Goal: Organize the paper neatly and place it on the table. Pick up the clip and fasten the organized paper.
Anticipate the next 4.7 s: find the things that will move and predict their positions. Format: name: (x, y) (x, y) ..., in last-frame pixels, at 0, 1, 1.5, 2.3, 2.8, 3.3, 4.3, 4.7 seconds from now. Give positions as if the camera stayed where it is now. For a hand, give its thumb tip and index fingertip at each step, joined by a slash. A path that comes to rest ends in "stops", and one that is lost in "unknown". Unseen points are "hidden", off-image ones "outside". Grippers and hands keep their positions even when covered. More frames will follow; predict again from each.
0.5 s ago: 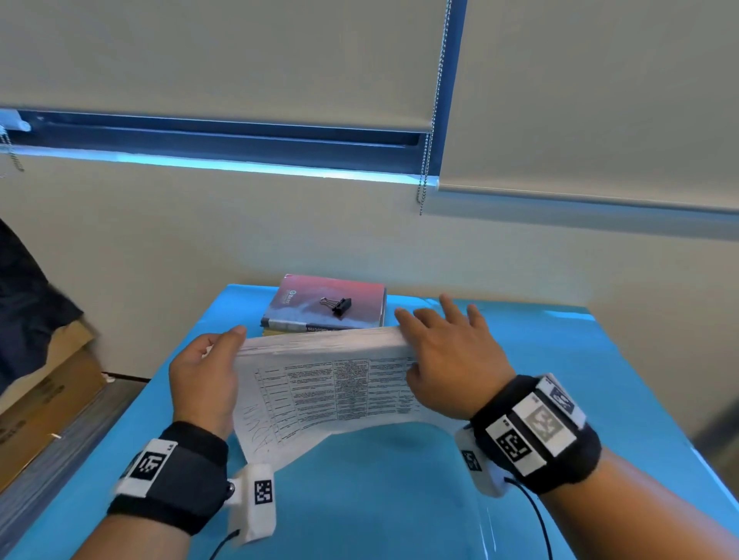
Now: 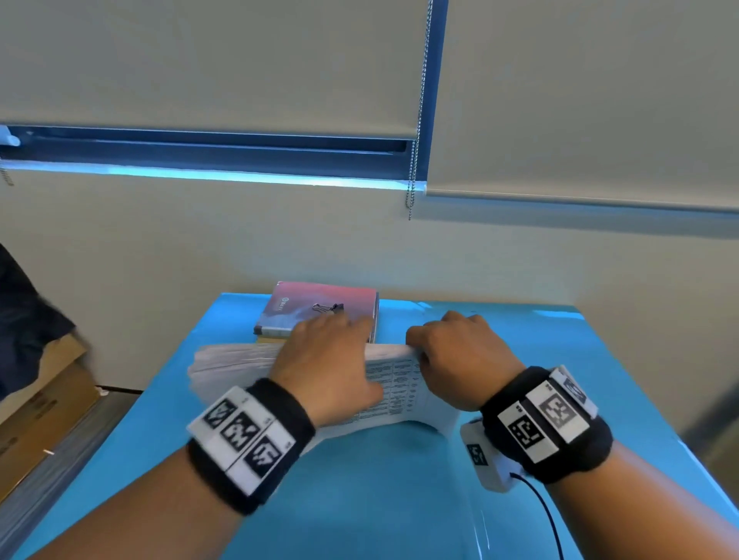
stack of printed paper: (329, 390) (340, 364) (344, 379) (341, 457) (333, 452) stops
black binder clip: (335, 308) (335, 308) (335, 308) (335, 308) (335, 308) (327, 317) (330, 402) (326, 416)
left hand: (381, 378)/(372, 330) (287, 361)/(291, 346) (278, 363)/(286, 349) (319, 433)/(300, 391) (364, 443)/(355, 405) (363, 447)/(344, 432) (326, 385)/(345, 396) (329, 383)/(339, 412)
right hand: (431, 353)/(423, 356) (399, 363)/(395, 346) (409, 342)/(406, 333) (396, 435)/(399, 434) (345, 336)/(346, 320) (331, 315)/(334, 307) (325, 417)/(330, 423) (348, 389)/(348, 388)

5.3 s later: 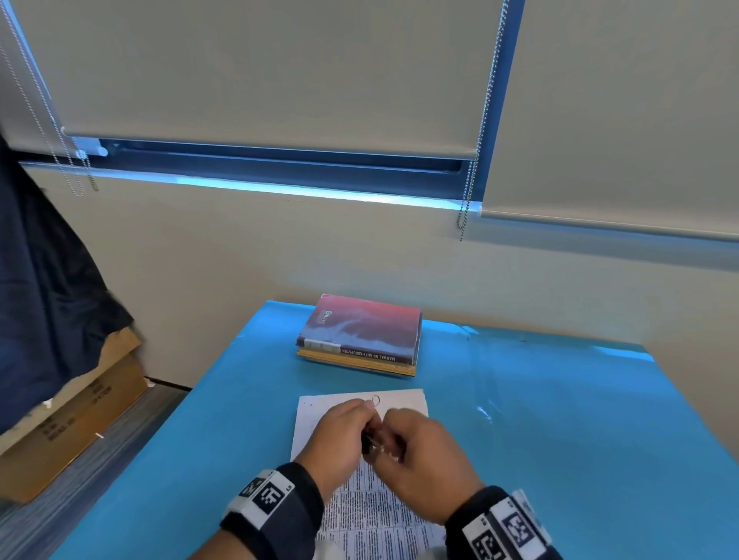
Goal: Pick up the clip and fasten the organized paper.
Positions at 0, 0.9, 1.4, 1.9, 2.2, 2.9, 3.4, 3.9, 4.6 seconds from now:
stack of printed paper: (365, 487) (365, 487) (365, 487) (357, 476) (357, 474) (360, 477) (363, 480) stops
black binder clip: (369, 441) (371, 427) (374, 443) (378, 446) (379, 449) (383, 404) (366, 399) (363, 397) (368, 400)
left hand: (369, 405)/(378, 431) (369, 415)/(372, 403) (354, 422)/(359, 424) (350, 403)/(348, 408) (356, 398)/(350, 395) (346, 393)/(347, 397) (347, 391)/(350, 398) (359, 397)/(354, 395) (362, 401)/(360, 399)
right hand: (374, 454)/(396, 457) (378, 428)/(393, 449) (378, 427)/(380, 446) (381, 429)/(385, 446) (379, 436)/(389, 446) (382, 406)/(384, 395) (369, 400)/(378, 401) (363, 392)/(359, 362) (379, 391)/(366, 392)

